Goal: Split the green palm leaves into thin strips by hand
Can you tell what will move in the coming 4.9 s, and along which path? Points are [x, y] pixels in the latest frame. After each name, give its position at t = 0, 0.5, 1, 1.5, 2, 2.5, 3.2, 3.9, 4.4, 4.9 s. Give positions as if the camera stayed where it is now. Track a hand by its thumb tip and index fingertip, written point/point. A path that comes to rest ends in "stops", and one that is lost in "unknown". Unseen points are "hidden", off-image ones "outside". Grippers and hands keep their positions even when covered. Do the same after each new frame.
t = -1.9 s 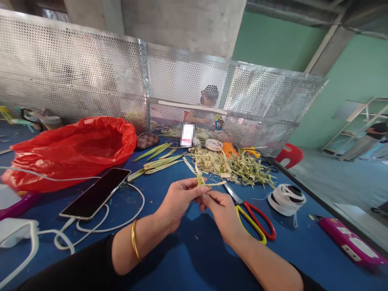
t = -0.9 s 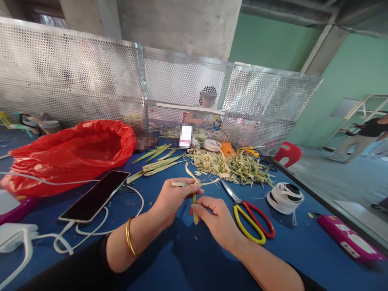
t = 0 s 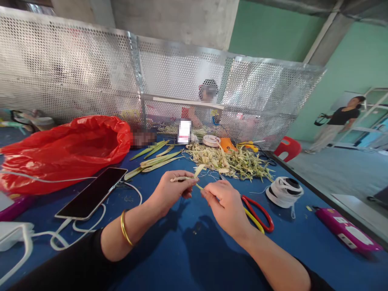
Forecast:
pale green palm leaf strips: [195, 180] [197, 187] [204, 196] [203, 194] [205, 203] [207, 203] [208, 202] [206, 204] [205, 198] [198, 178]
left hand: [201, 180]/[199, 182] [202, 178]/[201, 191] [208, 196]/[207, 200] [208, 193]/[205, 202] [209, 208]/[205, 217] [213, 205]/[210, 211] [213, 202]/[209, 213] [213, 208]/[211, 217] [211, 195]/[212, 202] [202, 182]/[203, 177]
right hand: [204, 190]/[212, 205] [208, 178]/[205, 186] [211, 182]/[214, 190] [214, 174]/[217, 174] [203, 191]/[205, 198] [211, 179]/[211, 181] [206, 181]/[204, 190] [201, 192]/[205, 196] [212, 177]/[210, 183] [197, 190]/[196, 201]

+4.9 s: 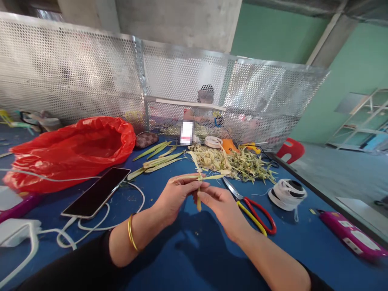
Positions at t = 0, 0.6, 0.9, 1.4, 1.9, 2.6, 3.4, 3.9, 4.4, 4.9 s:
pale green palm leaf strips: [200, 179] [196, 180] [198, 182] [201, 184] [199, 183] [203, 189] [201, 183] [199, 186] stops
left hand: [204, 183]/[205, 178] [202, 182]/[201, 179] [204, 183]/[205, 181] [206, 185]/[205, 191] [199, 173]/[205, 181] [207, 185]/[206, 194] [202, 182]/[204, 185] [201, 185]/[204, 186] [204, 184]/[204, 185] [202, 187]/[200, 187]
right hand: [199, 191]/[198, 202] [206, 188]/[207, 193] [207, 188]/[207, 196] [207, 197]/[210, 211] [205, 192]/[208, 203] [211, 179]/[208, 188] [208, 182]/[201, 183] [204, 190]/[208, 201] [206, 188]/[207, 195] [205, 192]/[206, 199]

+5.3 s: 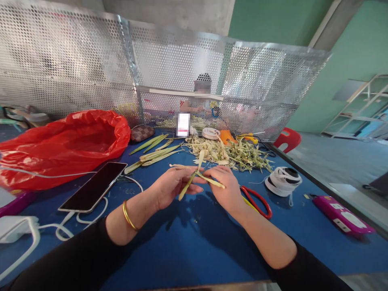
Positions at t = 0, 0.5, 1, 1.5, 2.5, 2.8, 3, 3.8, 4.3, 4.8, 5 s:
pale green palm leaf strips: [198, 172] [199, 173] [203, 184] [197, 173] [203, 192] [205, 199] [200, 194] [194, 174] [195, 181] [200, 179] [196, 176]
left hand: [197, 169]/[202, 171] [202, 175]/[205, 172] [208, 184]/[209, 188] [199, 175]/[203, 173] [209, 189]/[209, 194] [212, 196]/[210, 205] [204, 186]/[206, 195] [203, 176]/[205, 181] [206, 179]/[207, 186] [204, 177]/[204, 179] [199, 176]/[199, 176]
right hand: [206, 176]/[202, 181] [206, 172]/[201, 173] [204, 176]/[206, 181] [208, 170]/[204, 176] [205, 178]/[205, 180] [208, 175]/[209, 180] [209, 177]/[207, 180] [199, 189]/[193, 187] [198, 189]/[197, 193] [207, 179]/[206, 185] [206, 178]/[202, 174]

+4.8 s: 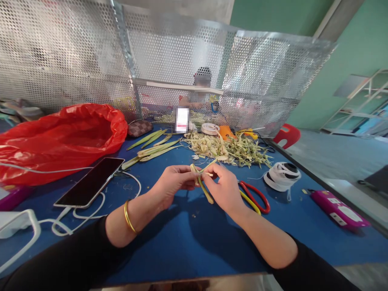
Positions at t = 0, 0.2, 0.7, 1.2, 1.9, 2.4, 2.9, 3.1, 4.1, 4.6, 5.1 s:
pale green palm leaf strips: [198, 174] [194, 171] [199, 177] [194, 174] [199, 171] [197, 172] [199, 174] [199, 174] [201, 180] [202, 184] [204, 188]
left hand: [202, 172]/[203, 174] [198, 171]/[197, 171] [202, 181]/[205, 182] [200, 173]/[198, 174] [202, 175]/[202, 177] [201, 172]/[194, 171] [202, 177]/[195, 176] [202, 177]/[194, 175] [201, 186]/[199, 183] [201, 189]/[205, 192] [203, 193]/[205, 199]
right hand: [205, 174]/[205, 180] [205, 173]/[201, 170] [207, 171]/[203, 175] [200, 181]/[195, 182] [202, 172]/[207, 179] [208, 166]/[205, 169] [204, 172]/[203, 176] [204, 173]/[204, 175] [205, 175]/[203, 171] [201, 177]/[199, 179] [204, 178]/[203, 182]

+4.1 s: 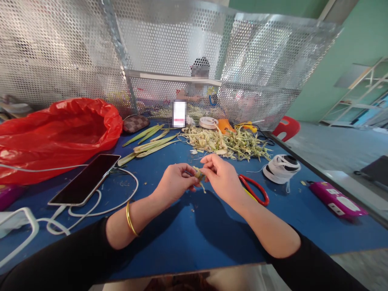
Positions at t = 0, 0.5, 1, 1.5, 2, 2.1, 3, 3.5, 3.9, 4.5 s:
pale green palm leaf strips: [199, 175] [200, 179] [202, 182] [205, 185] [199, 173] [196, 170] [197, 171] [189, 161] [188, 162] [187, 164]
left hand: [199, 181]/[197, 177] [199, 184]/[203, 186] [201, 188]/[204, 194] [208, 193]/[208, 197] [207, 178]/[204, 184] [205, 174]/[202, 181] [204, 173]/[202, 179] [196, 161]/[196, 172] [195, 160]/[194, 169] [194, 159]/[192, 163]
right hand: [203, 169]/[201, 166] [199, 172]/[197, 174] [202, 173]/[201, 177] [200, 168]/[200, 173] [203, 160]/[203, 166] [202, 162]/[204, 169] [210, 158]/[208, 161] [189, 174]/[190, 187] [192, 180]/[191, 188] [189, 179]/[192, 192]

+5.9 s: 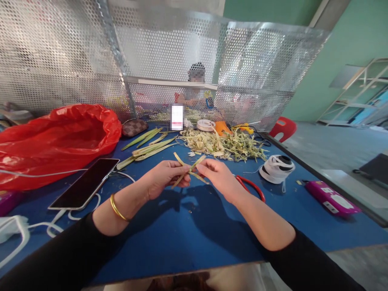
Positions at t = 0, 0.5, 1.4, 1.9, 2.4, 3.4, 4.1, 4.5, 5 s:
pale green palm leaf strips: [190, 170] [194, 177] [199, 185] [193, 173] [196, 178] [188, 162] [191, 165] [187, 161] [188, 164]
left hand: [195, 168]/[193, 174] [200, 177]/[199, 182] [207, 190]/[203, 198] [196, 166]/[203, 175] [203, 177]/[201, 186] [192, 162]/[194, 164] [195, 166]/[196, 169] [190, 158]/[190, 162] [193, 167]/[193, 167]
right hand: [197, 167]/[199, 174] [200, 166]/[203, 173] [196, 173]/[198, 179] [209, 154]/[206, 153] [198, 168]/[203, 176] [195, 160]/[193, 164] [198, 161]/[197, 166] [195, 164]/[199, 172] [190, 176]/[189, 179]

